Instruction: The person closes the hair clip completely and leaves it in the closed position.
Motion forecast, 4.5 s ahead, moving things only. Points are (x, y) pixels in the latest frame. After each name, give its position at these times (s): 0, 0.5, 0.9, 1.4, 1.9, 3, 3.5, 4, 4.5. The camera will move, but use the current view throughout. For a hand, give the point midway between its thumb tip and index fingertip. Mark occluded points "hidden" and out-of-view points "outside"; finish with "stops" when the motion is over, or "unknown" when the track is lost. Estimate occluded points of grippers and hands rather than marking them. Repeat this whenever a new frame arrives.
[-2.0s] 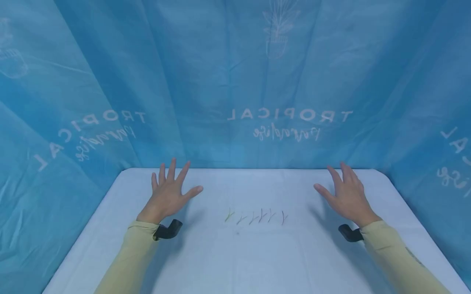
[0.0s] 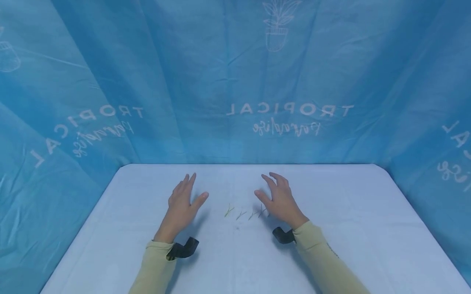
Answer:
yellow hair clip: (229, 211) (229, 211) (229, 211) (229, 211) (229, 211) (227, 211) (227, 209) (225, 206) (223, 203)
left hand: (201, 184) (209, 192) (214, 199) (220, 209) (225, 213) (224, 215) (223, 213) (220, 209) (217, 205)
right hand: (260, 184) (243, 189) (236, 194) (233, 201) (231, 204) (230, 205) (230, 206) (229, 205) (229, 203)

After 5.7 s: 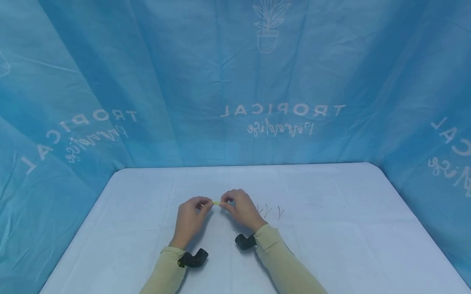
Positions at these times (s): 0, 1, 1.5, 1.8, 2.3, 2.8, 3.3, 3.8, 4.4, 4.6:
left hand: (213, 202) (213, 205) (213, 205) (213, 204) (214, 204) (214, 204) (217, 206) (216, 208) (211, 214) (211, 215)

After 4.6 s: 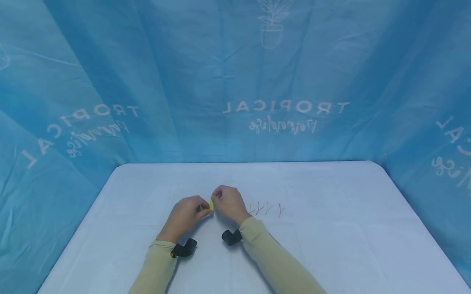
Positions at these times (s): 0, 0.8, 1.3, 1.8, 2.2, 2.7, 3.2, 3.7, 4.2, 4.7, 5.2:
left hand: (211, 211) (207, 215) (205, 217) (204, 217) (204, 216) (205, 210) (210, 207) (216, 208) (224, 209) (230, 213) (232, 216)
right hand: (214, 197) (212, 201) (210, 202) (210, 204) (212, 203) (218, 196) (228, 191) (239, 194) (241, 198) (243, 201) (245, 202)

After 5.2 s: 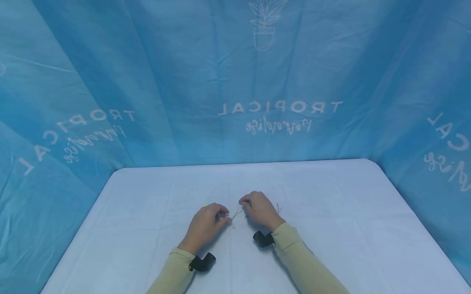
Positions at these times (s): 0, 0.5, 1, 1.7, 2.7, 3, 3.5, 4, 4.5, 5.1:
pale green hair clip: (235, 214) (235, 214) (235, 214) (236, 213) (235, 210) (235, 210) (232, 207) (230, 206) stops
left hand: (230, 217) (231, 217) (232, 218) (233, 219) (232, 216) (230, 214) (228, 212) (226, 210) (224, 207) (222, 206)
right hand: (243, 203) (241, 205) (241, 205) (241, 206) (239, 203) (238, 203) (235, 202) stops

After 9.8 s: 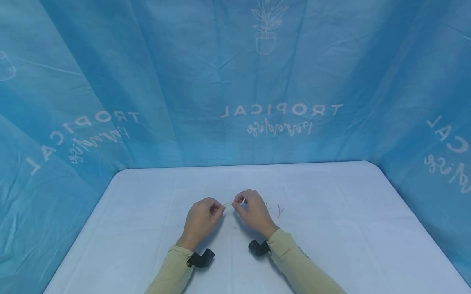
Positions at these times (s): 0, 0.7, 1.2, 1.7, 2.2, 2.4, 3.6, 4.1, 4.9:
pale green hair clip: (228, 205) (229, 204) (227, 204) (225, 206) (223, 206) (222, 207) (213, 212) stops
left hand: (223, 209) (224, 210) (224, 211) (223, 212) (222, 213) (220, 213) (211, 221) stops
right hand: (235, 204) (235, 202) (232, 199) (229, 198) (226, 197) (224, 198) (216, 207) (214, 209) (219, 195)

